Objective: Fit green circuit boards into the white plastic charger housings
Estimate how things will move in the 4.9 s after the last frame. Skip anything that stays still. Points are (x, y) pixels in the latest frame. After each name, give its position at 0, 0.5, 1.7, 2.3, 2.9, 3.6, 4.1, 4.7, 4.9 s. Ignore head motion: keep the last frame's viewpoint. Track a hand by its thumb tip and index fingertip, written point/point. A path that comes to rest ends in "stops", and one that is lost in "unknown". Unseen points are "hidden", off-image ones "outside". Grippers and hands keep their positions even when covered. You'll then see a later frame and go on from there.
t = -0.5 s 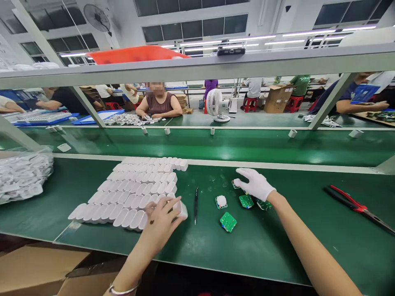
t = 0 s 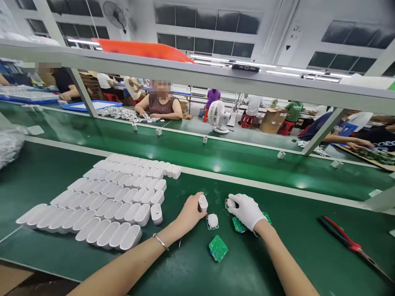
white charger housing: (203, 202) (208, 210) (212, 221) (217, 208) (189, 175) stops
white charger housing: (157, 214) (157, 214) (157, 214) (157, 214) hidden hidden (208, 209) stops
green circuit board: (231, 203) (198, 209) (197, 222) hidden hidden hidden hidden hidden hidden
green circuit board: (212, 221) (212, 221) (212, 221) (212, 221) (212, 221) (219, 219) (223, 211) (216, 213) (215, 215)
left hand: (204, 212)/(205, 193) (209, 218)/(217, 196) (212, 228)/(223, 205) (199, 212)/(206, 204) (165, 210)/(171, 209) (179, 208)/(186, 201) (208, 216)/(212, 198) (208, 215)/(217, 199) (208, 214)/(219, 202)
right hand: (233, 207)/(229, 199) (221, 216)/(221, 205) (220, 219)/(216, 201) (220, 205)/(223, 198) (211, 204)/(206, 193) (222, 224)/(218, 213) (224, 214)/(224, 208) (222, 221)/(220, 210) (221, 220)/(215, 211)

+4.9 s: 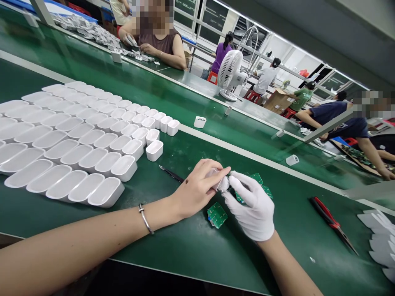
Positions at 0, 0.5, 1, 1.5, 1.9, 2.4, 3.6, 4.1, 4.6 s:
white charger housing: (216, 178) (227, 188) (224, 182) (192, 151) (189, 153) (211, 177) (212, 177) (213, 179) (215, 180)
green circuit board: (224, 183) (232, 186) (225, 182) (220, 178) (217, 176) stops
black tweezers: (172, 174) (172, 174) (172, 174) (172, 174) (212, 170) (225, 174) (227, 175) (227, 174) (228, 171)
left hand: (212, 180)/(234, 168) (224, 192)/(242, 178) (222, 191)/(232, 168) (190, 157)/(198, 146) (188, 161)/(194, 144) (207, 182)/(216, 172) (209, 184)/(219, 175) stops
right hand: (230, 190)/(228, 179) (227, 190)/(224, 171) (236, 187)/(239, 170) (197, 182)/(197, 175) (224, 170)/(219, 172) (239, 177)/(229, 172) (238, 173)/(228, 174) (239, 176)/(231, 176) (242, 175)/(233, 175)

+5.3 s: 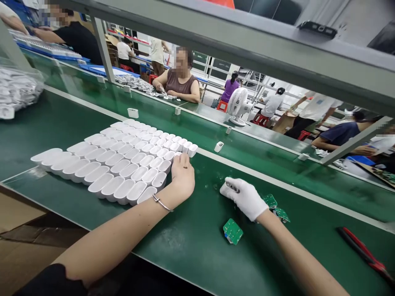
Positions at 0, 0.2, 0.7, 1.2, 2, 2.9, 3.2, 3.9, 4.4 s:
white charger housing: (230, 188) (255, 160) (253, 157) stops
white charger housing: (192, 170) (195, 170) (204, 171) (202, 168) (227, 185) (238, 199) stops
green circuit board: (260, 203) (260, 203) (260, 203) (260, 203) (261, 190) (246, 204) (246, 201) stops
left hand: (186, 173)/(190, 170) (192, 180)/(195, 176) (205, 180)/(212, 185) (211, 182)/(220, 167) (222, 191)/(237, 178) (236, 203)/(249, 181) (234, 198)/(250, 182) stops
right hand: (229, 187)/(225, 181) (251, 159)/(251, 158) (264, 195)/(256, 180) (267, 194)/(266, 184) (259, 195)/(267, 184) (247, 212)/(257, 203) (250, 209)/(260, 197) (250, 207)/(257, 200) (250, 208)/(255, 200)

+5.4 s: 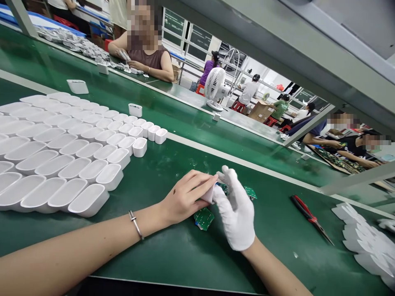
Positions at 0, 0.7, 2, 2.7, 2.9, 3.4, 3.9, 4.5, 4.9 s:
white charger housing: (209, 193) (211, 199) (210, 193) (197, 177) (198, 176) (201, 180) stops
green circuit board: (219, 189) hidden (218, 196) (199, 176) (200, 175) (202, 179) stops
black tweezers: hidden hidden hidden (211, 185) (223, 172) (215, 178) (208, 176) (213, 174) (213, 175)
left hand: (212, 195)/(223, 178) (222, 203)/(221, 187) (217, 204)/(220, 179) (200, 180)/(204, 172) (200, 183)/(203, 171) (204, 186)/(208, 176) (203, 186)/(209, 177) (203, 187)/(206, 172) (203, 187)/(207, 173)
right hand: (222, 194)/(233, 170) (221, 192)/(212, 182) (220, 188)/(208, 174) (212, 189)/(213, 195) (223, 180)/(220, 179) (226, 183)/(217, 177) (220, 180)/(210, 176) (224, 176)/(214, 173) (220, 176)/(211, 176)

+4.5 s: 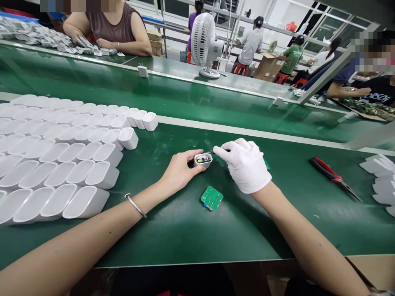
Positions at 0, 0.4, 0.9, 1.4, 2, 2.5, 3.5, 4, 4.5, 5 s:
white charger housing: (203, 160) (207, 160) (210, 161) (209, 163) (205, 163) (205, 163) (205, 163) (204, 168) (228, 111) (198, 113)
white charger housing: (128, 138) (128, 138) (128, 138) (128, 138) (128, 138) (128, 138) (128, 138) (128, 138) (124, 137) (160, 139)
green circuit board: (203, 159) (202, 159) (203, 158) (204, 160) (205, 161) (205, 161) (205, 161) (207, 163) (231, 109) hidden
black tweezers: (211, 152) (212, 153) (212, 153) (213, 154) hidden hidden hidden (219, 164) (218, 166) (217, 169)
left hand: (205, 167)/(206, 151) (205, 168)/(207, 152) (205, 167)/(207, 152) (206, 170)/(209, 155) (206, 171)/(209, 157) (205, 170)/(209, 157) (205, 171)/(209, 157) (203, 170)/(208, 155) (134, 142)/(139, 132) (143, 141)/(143, 123)
right hand: (227, 151)/(215, 150) (221, 152)/(212, 154) (225, 153)/(217, 154) (234, 155)/(221, 154) (231, 159)/(219, 157) (230, 158)/(220, 158) (225, 157)/(218, 158) (211, 163)/(213, 141) (223, 113)/(227, 115) (206, 184)/(197, 163)

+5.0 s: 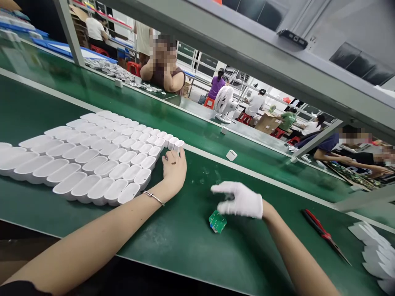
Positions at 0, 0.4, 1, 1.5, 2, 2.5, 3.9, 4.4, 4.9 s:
white charger housing: (186, 163) (202, 169) (199, 171) (211, 183) (214, 188) (214, 189) stops
green circuit board: (217, 221) (219, 208) (219, 207) (218, 211) (225, 193) (224, 192) (223, 193) (222, 197) (225, 196)
black tweezers: (227, 196) (229, 202) (231, 210) (225, 213) (234, 204) (232, 204) (231, 207) (226, 207) (228, 206)
left hand: (178, 161)/(180, 148) (199, 170)/(204, 172) (196, 170)/(194, 155) (214, 192)/(215, 172) (218, 199)/(223, 179) (215, 197)/(224, 181) (213, 197)/(226, 181) stops
right hand: (218, 207)/(211, 187) (224, 204)/(216, 195) (228, 213)/(222, 208) (224, 219)/(216, 208) (228, 196)/(229, 186) (230, 197)/(226, 186) (229, 197)/(226, 187) (230, 203)/(222, 187) (233, 205)/(224, 185)

